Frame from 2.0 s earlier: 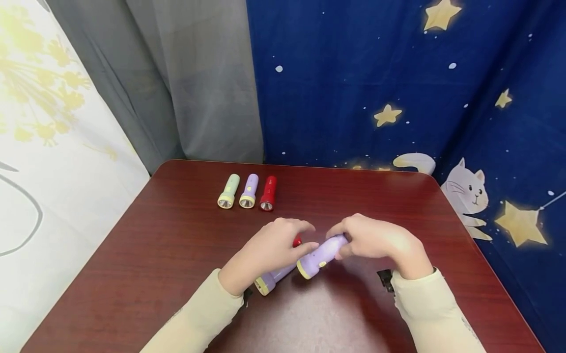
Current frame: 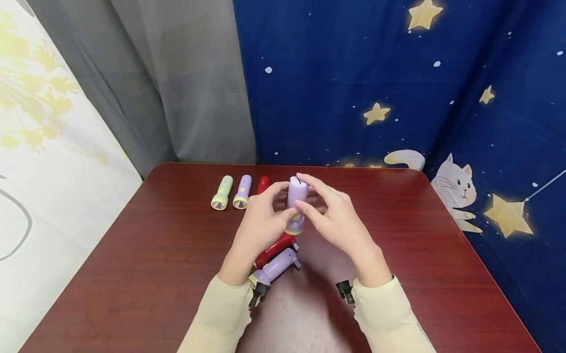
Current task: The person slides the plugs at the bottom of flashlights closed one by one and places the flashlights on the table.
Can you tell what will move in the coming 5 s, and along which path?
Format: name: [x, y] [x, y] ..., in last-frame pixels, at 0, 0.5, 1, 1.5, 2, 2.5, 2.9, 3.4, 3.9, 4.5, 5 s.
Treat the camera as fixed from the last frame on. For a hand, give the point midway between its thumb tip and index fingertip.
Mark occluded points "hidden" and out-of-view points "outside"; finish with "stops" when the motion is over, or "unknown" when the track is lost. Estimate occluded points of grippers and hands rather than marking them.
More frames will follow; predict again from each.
purple flashlight with yellow rim: [296, 205] [294, 213] [291, 217] [291, 219] [290, 219] [288, 217] [284, 220] [282, 221] [279, 217] [274, 219] [277, 212]
left hand: [291, 198] [288, 205] [286, 210] [287, 213] [286, 213] [284, 211] [280, 213] [278, 214] [273, 210] [267, 209] [272, 212]
right hand: [291, 192] [286, 200] [284, 204] [284, 209] [283, 209] [281, 209] [278, 212] [276, 212] [276, 211] [268, 227] [269, 217]

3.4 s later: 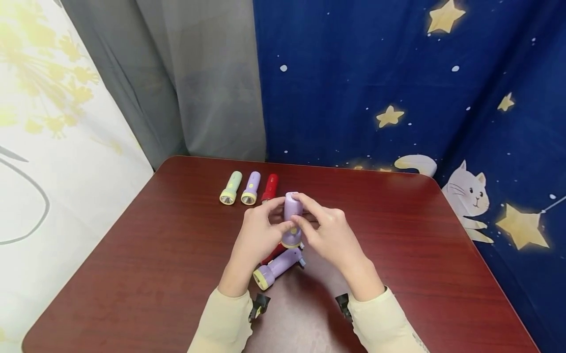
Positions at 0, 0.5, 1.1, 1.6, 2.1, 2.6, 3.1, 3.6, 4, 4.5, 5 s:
purple flashlight with yellow rim: [292, 219] [290, 215] [285, 217] [287, 207] [295, 203] [291, 184] [292, 190] stops
left hand: [287, 212] [283, 208] [276, 206] [281, 209] [286, 207] [286, 186] [286, 187] [292, 199] [294, 204] stops
right hand: [286, 210] [286, 209] [277, 224] [278, 214] [283, 210] [297, 218] [298, 235] [295, 240] [294, 245] [294, 246] [291, 240]

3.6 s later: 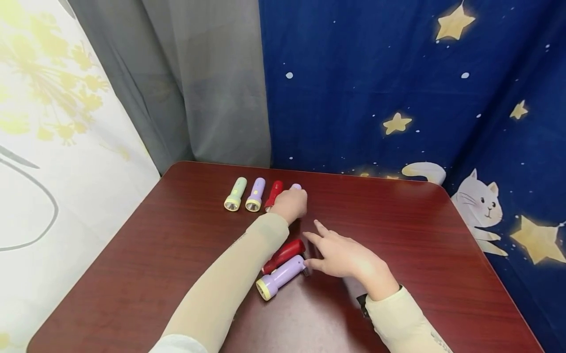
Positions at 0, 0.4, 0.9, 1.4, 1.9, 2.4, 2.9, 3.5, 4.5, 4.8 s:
red flashlight: [283, 255] [283, 255] [283, 255] [283, 255] [283, 255] [282, 255] [283, 251] [294, 231] [294, 240] [299, 239]
left hand: [297, 206] [299, 212] [300, 213] [300, 214] [306, 211] [298, 208] [296, 209] [294, 215] [295, 224] [298, 226]
right hand: [300, 250] [298, 254] [299, 255] [296, 249] [293, 245] [287, 247] [287, 240] [300, 224] [298, 213] [301, 217]

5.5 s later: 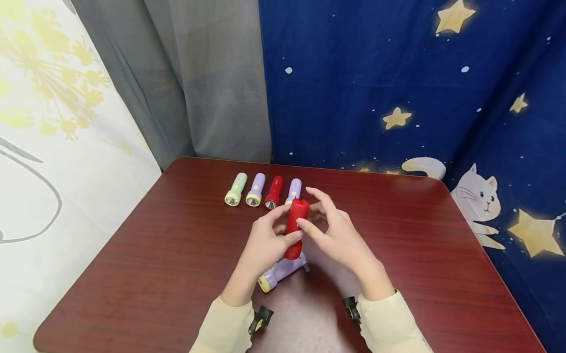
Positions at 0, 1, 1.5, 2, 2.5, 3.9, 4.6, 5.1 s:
left hand: [295, 220] [299, 219] [301, 220] [301, 221] [301, 221] [296, 216] [295, 212] [289, 210]
right hand: [296, 207] [294, 214] [297, 214] [297, 216] [298, 218] [301, 214] [297, 221] [296, 216]

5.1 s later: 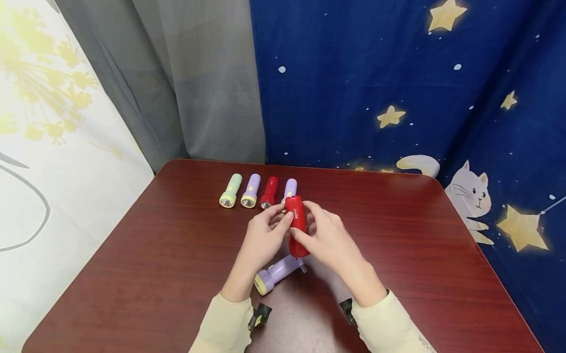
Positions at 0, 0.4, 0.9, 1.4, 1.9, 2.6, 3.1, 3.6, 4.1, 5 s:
red flashlight: [297, 227] [306, 198] [311, 192] [306, 197] stops
purple flashlight with yellow rim: [279, 273] [279, 273] [279, 273] [279, 273] [279, 273] [279, 273] [281, 274] [281, 272] [282, 249] [298, 232]
left hand: [285, 211] [284, 215] [285, 220] [288, 227] [292, 241] [288, 251] [284, 266] [284, 267] [283, 240] [291, 218]
right hand: [292, 217] [301, 191] [306, 189] [302, 193] [302, 193] [309, 195] [298, 205] [291, 235] [292, 239] [294, 214]

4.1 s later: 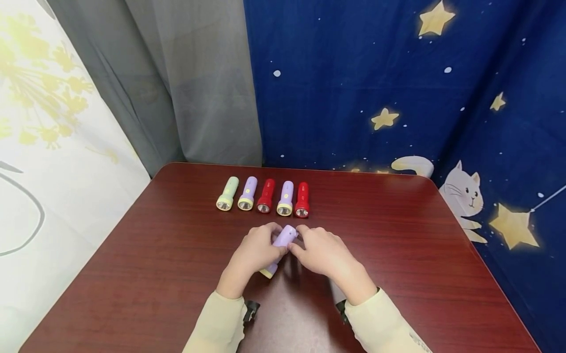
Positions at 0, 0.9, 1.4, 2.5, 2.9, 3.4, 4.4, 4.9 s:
purple flashlight with yellow rim: [279, 250] [294, 233] [300, 231] [296, 236] [296, 237] [296, 241] stops
left hand: [280, 241] [287, 219] stops
right hand: [288, 240] [290, 216] [293, 213] [289, 220] [289, 221] [290, 224] stops

